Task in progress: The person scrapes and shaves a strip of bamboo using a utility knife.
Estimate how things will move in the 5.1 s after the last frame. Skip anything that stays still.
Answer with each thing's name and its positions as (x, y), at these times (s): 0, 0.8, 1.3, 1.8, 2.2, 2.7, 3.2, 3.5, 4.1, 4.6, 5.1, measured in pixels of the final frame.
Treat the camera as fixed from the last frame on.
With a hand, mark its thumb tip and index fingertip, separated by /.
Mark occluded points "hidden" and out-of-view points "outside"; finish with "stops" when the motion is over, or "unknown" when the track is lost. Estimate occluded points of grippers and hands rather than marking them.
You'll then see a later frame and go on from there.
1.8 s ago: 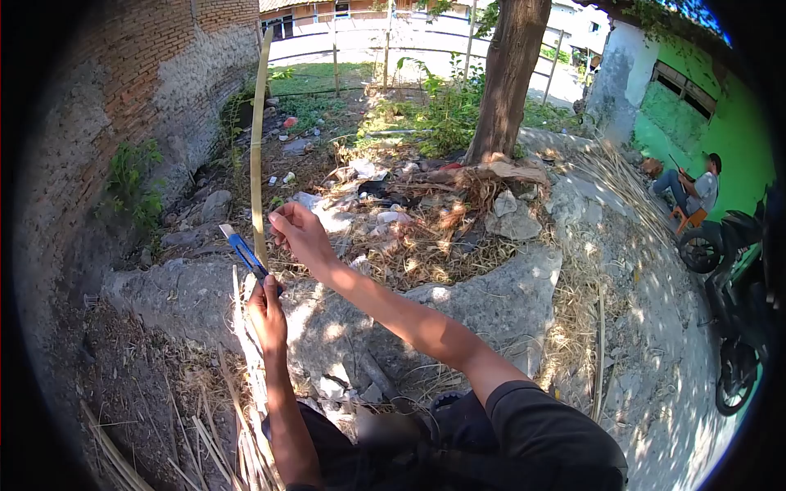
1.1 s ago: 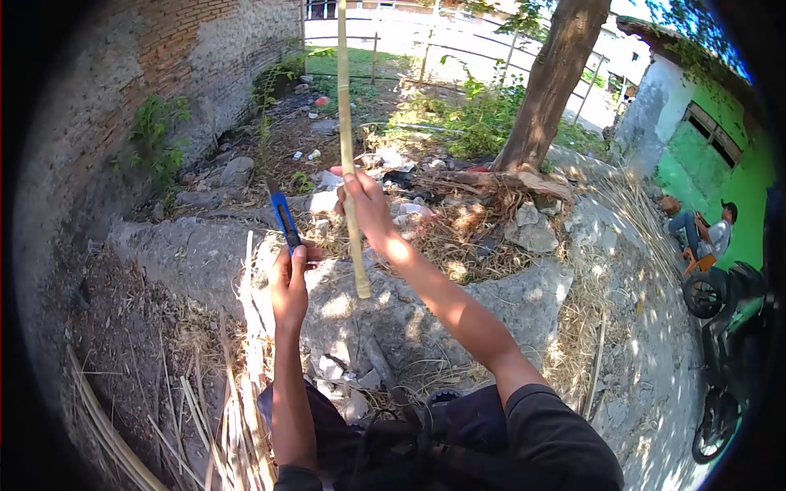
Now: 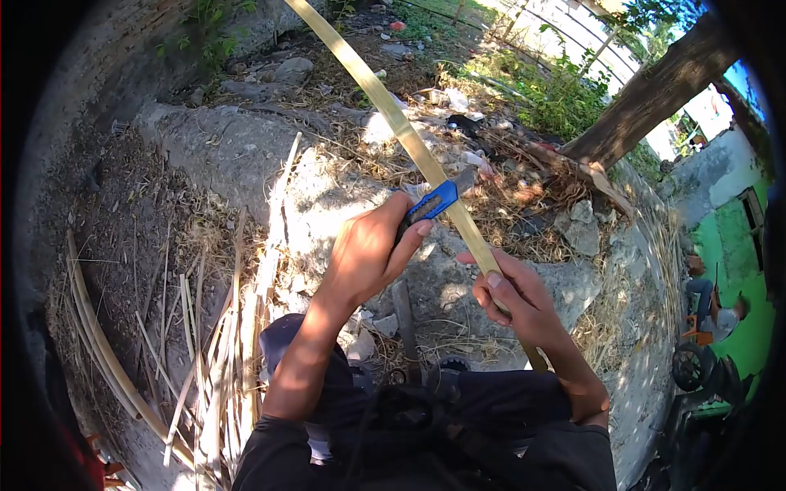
long flat bamboo strip: (418, 150) (400, 158) (410, 146) (419, 150) (412, 150) (417, 171) (426, 210) (396, 203) (409, 198) (473, 171) (470, 170)
blue utility knife: (435, 203) (435, 198) (417, 189) (406, 188) (394, 176) (442, 223) (390, 185) (340, 169) (368, 181) (470, 257) (467, 262)
left hand: (422, 223)/(409, 212) (428, 214)/(412, 210) (413, 205)/(393, 207) (399, 201)/(379, 204) (394, 194)/(376, 196) (438, 237)/(415, 230) (432, 211)/(403, 218) (384, 180)/(360, 197) (405, 198)/(386, 198) (465, 275)/(439, 255) (467, 281)/(441, 257)
right hand: (491, 272)/(462, 255) (490, 275)/(472, 269) (498, 276)/(481, 271) (503, 281)/(484, 286) (503, 283)/(484, 288) (498, 289)/(473, 291) (483, 308)/(447, 284) (477, 319)/(452, 316) (479, 303)/(453, 311) (514, 280)/(491, 296) (524, 291)/(501, 310)

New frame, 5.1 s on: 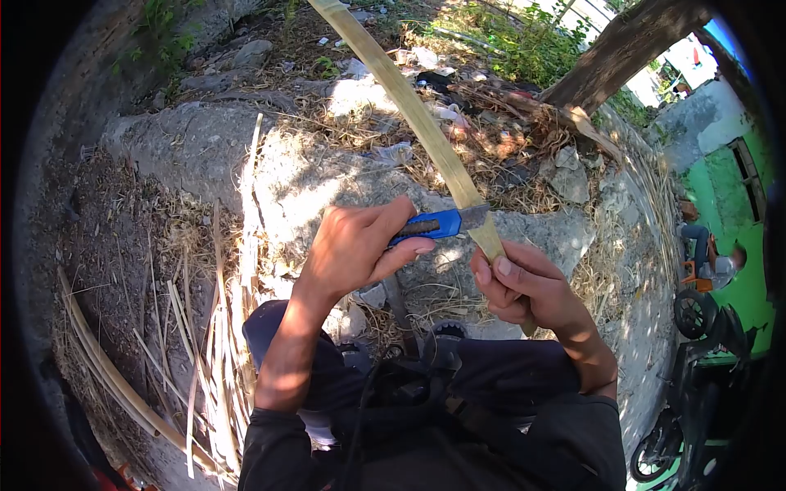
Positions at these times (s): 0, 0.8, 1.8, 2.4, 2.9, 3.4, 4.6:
long flat bamboo strip: (418, 117) (406, 111) (398, 119) (372, 122) (386, 112) (396, 107) (344, 114)
blue utility knife: (431, 225) (429, 223) (387, 177) (426, 223) (434, 221) (426, 216) (326, 149)
left hand: (433, 247)/(401, 223) (430, 246)/(398, 223) (391, 198)/(364, 192) (429, 246)/(396, 223) (436, 243)/(405, 225) (426, 237)/(393, 224) (326, 165)/(310, 177)
right hand: (501, 254)/(476, 278) (502, 259)/(486, 286) (499, 263)/(485, 290) (476, 267)/(460, 276) (481, 256)/(466, 260) (487, 253)/(470, 256) (475, 271)/(463, 284)

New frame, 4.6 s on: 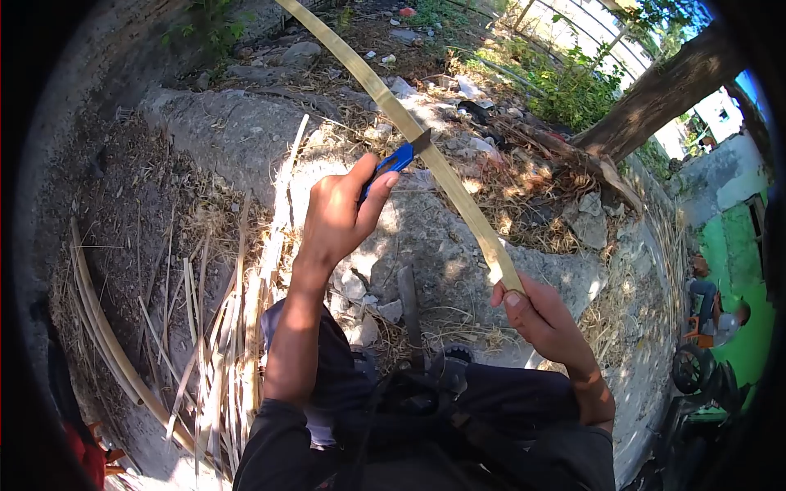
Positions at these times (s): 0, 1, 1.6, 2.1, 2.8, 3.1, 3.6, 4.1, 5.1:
long flat bamboo strip: (415, 135) (399, 137) (398, 135) (399, 132) (388, 144) (380, 148) (337, 163) (380, 168) (493, 178)
blue utility knife: (393, 163) (358, 139) (360, 138) (371, 150) (382, 150) (292, 123) (264, 135) (337, 147) (468, 238)
left hand: (392, 178)/(373, 185) (358, 155)/(348, 168) (354, 147)/(345, 162) (369, 163)/(356, 172) (379, 161)/(365, 170) (281, 126)/(312, 153) (272, 137)/(295, 119) (360, 146)/(362, 171) (470, 254)/(454, 230)
right hand: (509, 293)/(496, 303) (508, 296)/(498, 303) (507, 297)/(499, 304) (514, 299)/(505, 313) (506, 300)/(497, 318) (513, 303)/(503, 318) (495, 299)/(485, 312) (469, 299)/(462, 300) (518, 258)/(494, 270)

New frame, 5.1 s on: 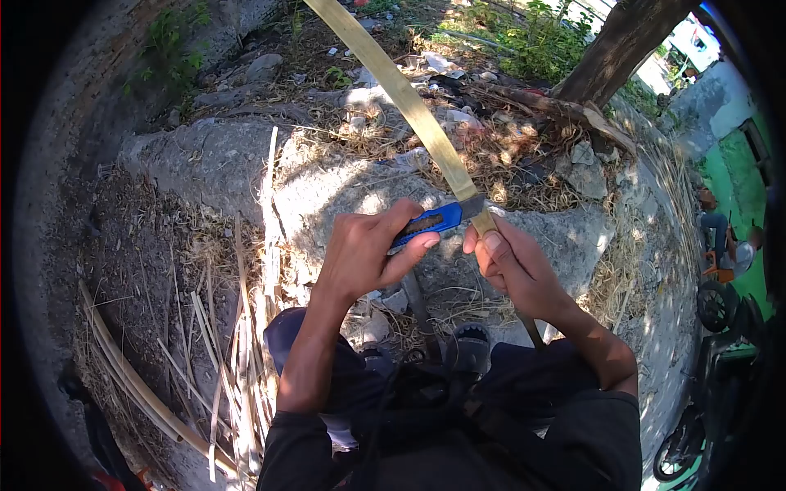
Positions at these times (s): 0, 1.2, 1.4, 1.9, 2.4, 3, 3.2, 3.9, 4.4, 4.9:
long flat bamboo strip: (442, 151) (442, 145) (441, 143) (444, 143) (447, 142) (441, 134) (442, 133) (392, 173) (428, 154) (441, 147)
blue utility knife: (431, 221) (427, 203) (429, 202) (433, 202) (435, 198) (425, 185) (423, 183) (260, 123) (437, 216) (441, 210)
left hand: (436, 238)/(415, 215) (431, 221)/(407, 209) (430, 217)/(404, 208) (434, 221)/(409, 206) (437, 217)/(411, 203) (428, 202)/(399, 190) (428, 199)/(396, 189) (264, 130)/(264, 148) (436, 230)/(414, 217) (440, 224)/(416, 217)
right hand: (487, 233)/(466, 250) (484, 227)/(465, 243) (484, 225)/(466, 241) (486, 223)/(468, 242) (489, 221)/(469, 239) (481, 212)/(462, 230) (482, 211)/(462, 231) (470, 254)/(455, 267) (484, 234)/(469, 250) (489, 227)/(471, 241)

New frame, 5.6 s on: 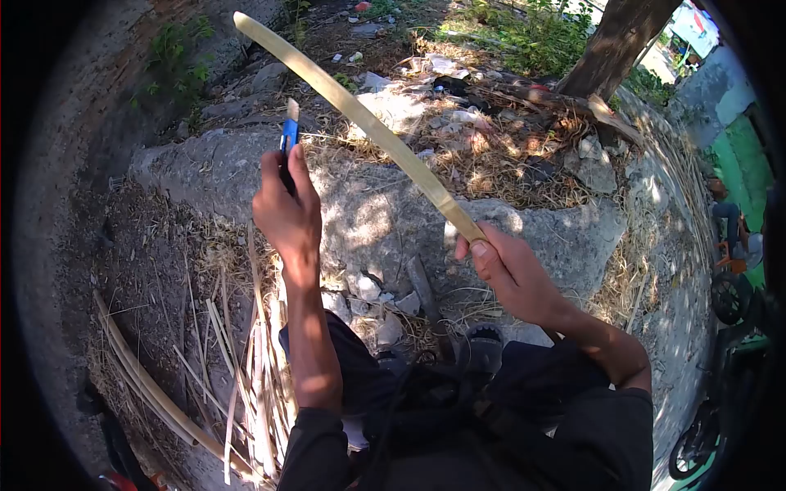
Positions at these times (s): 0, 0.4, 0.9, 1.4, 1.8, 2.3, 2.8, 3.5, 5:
long flat bamboo strip: (411, 166) (414, 157) (418, 155) (412, 162) (406, 156) (418, 148) (410, 156) (406, 145) (402, 184)
blue utility knife: (289, 137) (404, 189) (405, 206) (390, 199) (382, 193) (384, 174) (372, 167) (360, 159) (288, 155)
left hand: (302, 151)/(298, 169) (403, 203)/(385, 196) (403, 220)/(388, 210) (384, 212)/(369, 202) (384, 207)/(364, 196) (383, 189)/(363, 179) (374, 185)/(352, 182) (367, 171)/(349, 170) (291, 164)/(287, 166)
right hand: (478, 242)/(465, 253) (476, 237)/(465, 251) (484, 236)/(468, 258) (479, 242)/(465, 265) (476, 243)/(461, 264) (479, 235)/(464, 254) (470, 213)/(460, 238) (459, 200)/(448, 221) (474, 250)/(468, 268)

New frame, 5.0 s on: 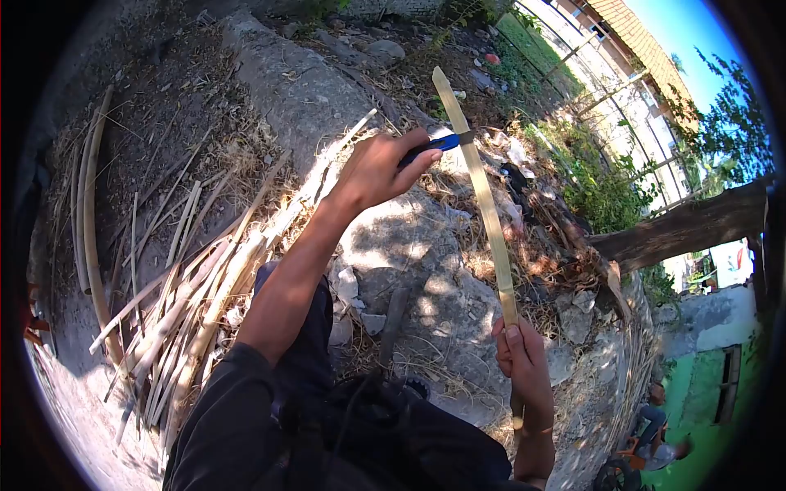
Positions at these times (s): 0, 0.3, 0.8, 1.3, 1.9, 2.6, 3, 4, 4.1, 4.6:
long flat bamboo strip: (495, 239) (495, 242) (480, 253) (487, 253) (504, 219) (512, 219) (511, 225) (510, 223) (504, 224) (503, 225)
blue utility knife: (437, 146) (423, 135) (418, 140) (361, 100) (481, 230) (486, 229) (483, 201) (485, 211) (478, 186) (480, 200)
left hand: (439, 156)/(425, 152) (425, 142)/(413, 137) (418, 145)/(408, 145) (362, 105)/(356, 115) (476, 241)/(461, 229) (481, 242)/(469, 222) (477, 222)/(460, 207) (481, 222)/(464, 208) (475, 204)/(457, 193) (476, 211)/(463, 197)
right hand: (511, 322)/(496, 331) (510, 332)/(495, 339) (497, 340)/(485, 348) (498, 342)/(481, 348) (505, 273)/(490, 268) (510, 276)/(494, 271) (508, 285)/(492, 280) (506, 288)/(490, 281) stops

